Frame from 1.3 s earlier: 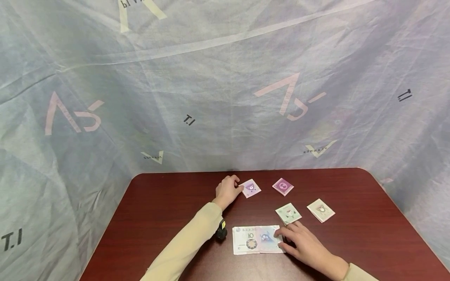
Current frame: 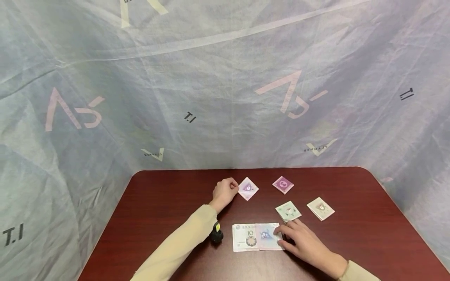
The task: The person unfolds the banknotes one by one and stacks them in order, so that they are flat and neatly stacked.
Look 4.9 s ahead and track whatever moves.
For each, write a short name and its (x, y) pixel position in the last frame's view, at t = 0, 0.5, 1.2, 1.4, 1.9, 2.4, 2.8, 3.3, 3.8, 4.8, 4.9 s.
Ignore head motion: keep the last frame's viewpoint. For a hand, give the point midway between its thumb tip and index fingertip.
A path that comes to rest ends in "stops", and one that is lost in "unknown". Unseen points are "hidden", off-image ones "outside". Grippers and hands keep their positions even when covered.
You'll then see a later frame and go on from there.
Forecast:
light purple 5 banknote: (247, 188) (249, 192) (263, 200) (264, 199) (264, 204) (265, 220) (265, 224) (265, 224) (264, 212) (261, 207) (260, 207)
left hand: (238, 188) (239, 195) (252, 205) (254, 206) (257, 215) (253, 212) (256, 220) (256, 225) (256, 216) (254, 213) (254, 212)
right hand: (278, 239) (277, 239) (270, 217) (270, 214) (276, 209) (275, 220) (276, 222) (274, 217) (274, 206) (272, 210) (272, 210)

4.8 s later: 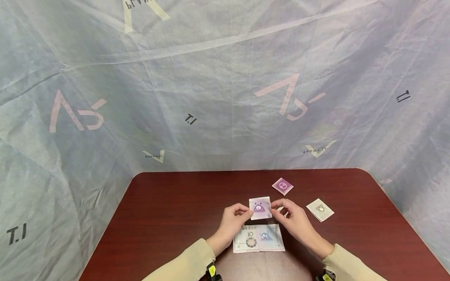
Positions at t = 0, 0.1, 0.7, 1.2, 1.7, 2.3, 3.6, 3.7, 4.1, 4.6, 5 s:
light purple 5 banknote: (260, 208) (260, 208) (262, 208) (263, 209) (265, 211) (264, 216) (261, 213) (260, 215) (260, 225) (260, 236) (259, 238)
left hand: (254, 213) (254, 213) (256, 214) (255, 214) (249, 212) (251, 210) (240, 213) (240, 214) (242, 228) (241, 239) (240, 241)
right hand: (272, 210) (272, 211) (273, 210) (273, 211) (277, 211) (276, 215) (282, 211) (282, 214) (280, 227) (277, 238) (276, 239)

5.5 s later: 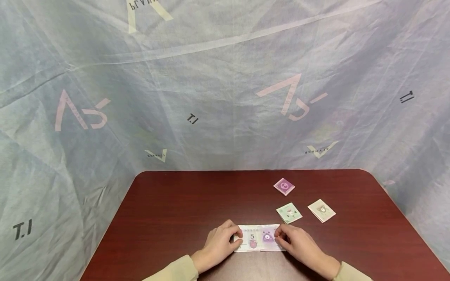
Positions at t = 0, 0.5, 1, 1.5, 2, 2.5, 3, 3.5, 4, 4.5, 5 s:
right hand: (276, 239) (277, 238) (277, 238) (278, 239) (277, 239) (279, 239) (279, 239) (282, 237) (300, 223) (310, 217) (300, 217)

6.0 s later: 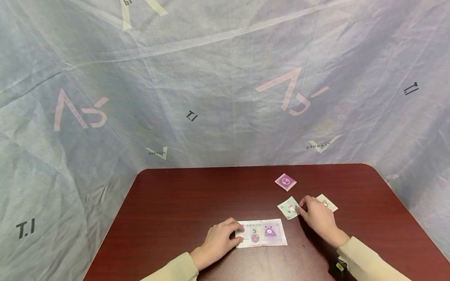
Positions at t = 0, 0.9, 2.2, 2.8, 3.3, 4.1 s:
light green banknote: (289, 208) (288, 206) (269, 230) (262, 213) (260, 205) (259, 201)
left hand: (244, 236) (242, 232) (262, 222) (254, 212) (251, 207) (252, 206)
right hand: (301, 209) (296, 198) (270, 218) (275, 205) (274, 205) (271, 203)

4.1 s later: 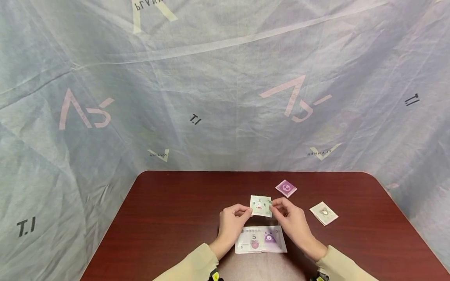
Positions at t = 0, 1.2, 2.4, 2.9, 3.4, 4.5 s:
light green banknote: (261, 206) (266, 216) (264, 218) (264, 232) (262, 237) (261, 237)
left hand: (253, 211) (251, 207) (243, 216) (246, 235) (246, 240) (245, 241)
right hand: (272, 208) (277, 210) (286, 215) (282, 232) (281, 238) (279, 240)

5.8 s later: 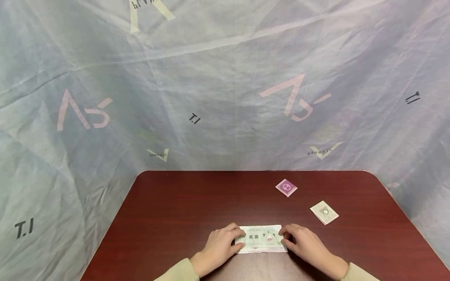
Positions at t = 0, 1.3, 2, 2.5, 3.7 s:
beige folded banknote: (324, 212) (324, 212) (322, 213) (322, 213) (315, 212)
right hand: (282, 239) (331, 210) (331, 213) (330, 213) (325, 205)

